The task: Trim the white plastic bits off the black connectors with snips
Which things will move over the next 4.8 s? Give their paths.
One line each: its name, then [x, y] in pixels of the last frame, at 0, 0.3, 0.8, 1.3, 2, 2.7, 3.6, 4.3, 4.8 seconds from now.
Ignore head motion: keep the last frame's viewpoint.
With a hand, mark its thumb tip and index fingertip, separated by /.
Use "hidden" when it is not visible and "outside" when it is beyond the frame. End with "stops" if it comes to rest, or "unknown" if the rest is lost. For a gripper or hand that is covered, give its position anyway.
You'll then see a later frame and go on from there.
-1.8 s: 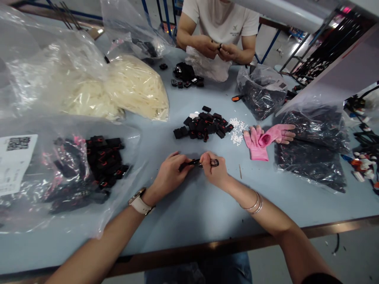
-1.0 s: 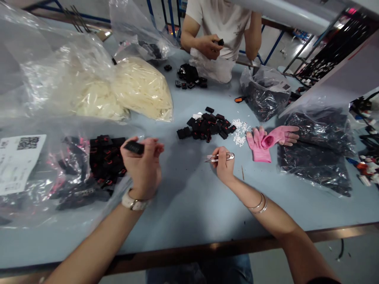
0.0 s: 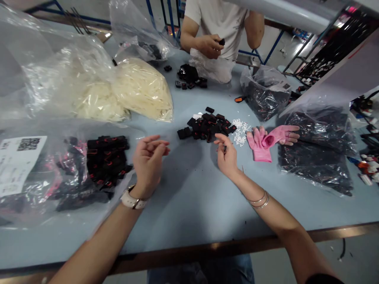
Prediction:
small metal snips: [225, 149] [218, 143] [207, 158] [237, 136] [238, 138] [234, 137] [264, 129] [227, 151] [222, 159]
pink work glove: [259, 145] [259, 145] [259, 145] [259, 145] [259, 145] [233, 156] [252, 148] stops
pinch of white plastic bits: hidden hidden hidden hidden [234, 140] [213, 156] stops
left hand: [165, 144]/[158, 139] [188, 161]/[191, 160] [191, 165]/[198, 156] [196, 169]/[196, 168] stops
right hand: [220, 144]/[211, 138] [215, 149]/[204, 141] [202, 160]/[195, 149] [230, 136]/[233, 131] [236, 140]/[235, 143] [227, 140]/[228, 139] [256, 131]/[252, 133] [224, 161]/[223, 162] [222, 165]/[222, 168]

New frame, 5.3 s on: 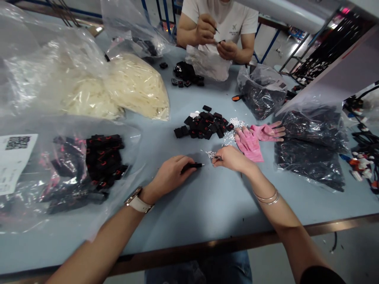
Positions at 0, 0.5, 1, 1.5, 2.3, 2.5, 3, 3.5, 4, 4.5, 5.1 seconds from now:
small metal snips: [218, 158] [211, 158] [206, 162] [205, 164] [208, 162] [207, 162] [206, 167] [203, 170] [204, 168] [201, 171] [213, 165]
right hand: [215, 166]/[214, 167] [202, 161]/[198, 162] [197, 163]/[194, 164] [198, 164]/[192, 165] [197, 164]/[193, 164] [196, 165]/[193, 164] [199, 164]/[192, 165] [200, 167]/[191, 164] [199, 164]/[192, 162] [199, 167]/[193, 166] [217, 159]/[203, 164]

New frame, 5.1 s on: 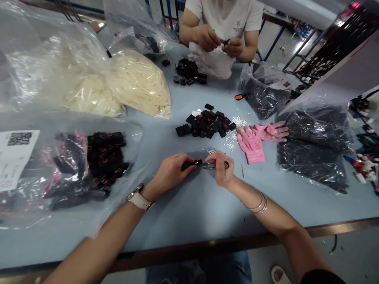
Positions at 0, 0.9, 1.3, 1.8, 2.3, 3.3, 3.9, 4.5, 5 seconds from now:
small metal snips: [215, 165] [213, 167] [210, 167] [214, 168] [213, 167] [211, 165] [220, 155] [222, 159] [221, 137]
black connector: [194, 163] [195, 163] [193, 164] [195, 163] [195, 163] [194, 163] [136, 135] hidden hidden
left hand: [194, 166]/[191, 165] [194, 165]/[190, 166] [194, 165]/[190, 166] [194, 165]/[191, 166] [194, 165]/[190, 166] [194, 165]/[191, 166] [138, 136]/[143, 144] [194, 162]/[191, 149] [195, 164]/[192, 149]
right hand: [219, 158]/[205, 163] [209, 161]/[202, 168] [204, 160]/[200, 167] [210, 161]/[203, 167] [208, 160]/[202, 166] [205, 159]/[201, 166] [226, 145]/[215, 154] [225, 148]/[217, 161] [212, 133]/[217, 142]

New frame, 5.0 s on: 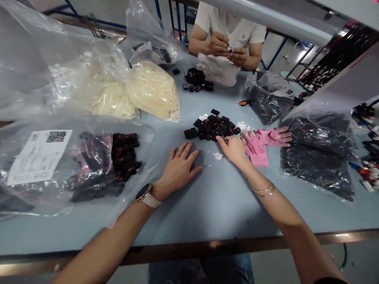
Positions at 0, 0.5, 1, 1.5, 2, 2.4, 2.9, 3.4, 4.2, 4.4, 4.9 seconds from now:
small metal snips: [226, 140] [219, 144] [218, 148] [217, 147] [211, 150] [213, 149] [208, 154] stops
black connector: hidden [213, 144] [195, 157] [193, 156] [195, 157] [196, 158] [193, 159] stops
left hand: [200, 166]/[197, 151] [200, 165]/[198, 149] [191, 157]/[195, 157] [192, 160]/[193, 155] [195, 160]/[195, 155] [194, 159]/[196, 157] [195, 160]/[196, 159] [195, 162]/[196, 162] stops
right hand: [217, 137]/[222, 145] [215, 145]/[216, 143] [211, 150]/[209, 151] [212, 148]/[210, 149] [211, 150]/[209, 152] [212, 151]/[211, 153] [200, 156]/[196, 157] [199, 157]/[194, 157] [199, 159]/[195, 160] stops

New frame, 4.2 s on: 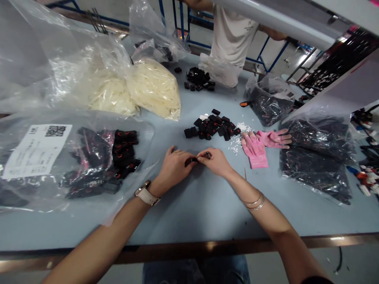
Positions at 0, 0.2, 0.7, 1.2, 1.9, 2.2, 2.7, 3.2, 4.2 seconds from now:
small metal snips: [207, 155] [207, 156] [206, 155] [200, 164] [214, 155] [212, 157] [210, 158] [207, 159] [211, 154]
right hand: [199, 159]/[194, 159] [199, 159]/[195, 158] [199, 158]/[196, 159] [200, 162]/[197, 161] [213, 144]/[204, 155] [207, 147]/[202, 156] [205, 149]/[200, 157] [202, 150]/[199, 159] [207, 144]/[202, 155]

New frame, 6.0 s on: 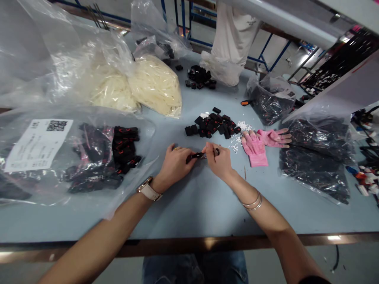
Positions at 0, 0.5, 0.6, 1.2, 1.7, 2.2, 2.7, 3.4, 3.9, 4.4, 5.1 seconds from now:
small metal snips: [210, 153] [210, 153] [209, 153] [210, 153] [221, 147] [226, 139] [211, 138] [219, 146] [215, 153] [231, 146] [226, 149]
black connector: hidden hidden hidden hidden hidden hidden hidden [211, 147] [197, 156] stops
left hand: [195, 159]/[195, 159] [195, 158]/[194, 159] [195, 158]/[194, 159] [195, 158]/[194, 159] [135, 128]/[148, 137] [193, 153]/[193, 153] [196, 159]/[196, 157] stops
right hand: [206, 144]/[202, 153] [206, 143]/[201, 153] [206, 144]/[201, 153] [205, 143]/[201, 154] [221, 136]/[213, 148] [224, 135]/[218, 134] [205, 138]/[210, 139] [211, 149]/[209, 149] [208, 158]/[208, 160] [228, 148]/[231, 153] [224, 151]/[224, 155]

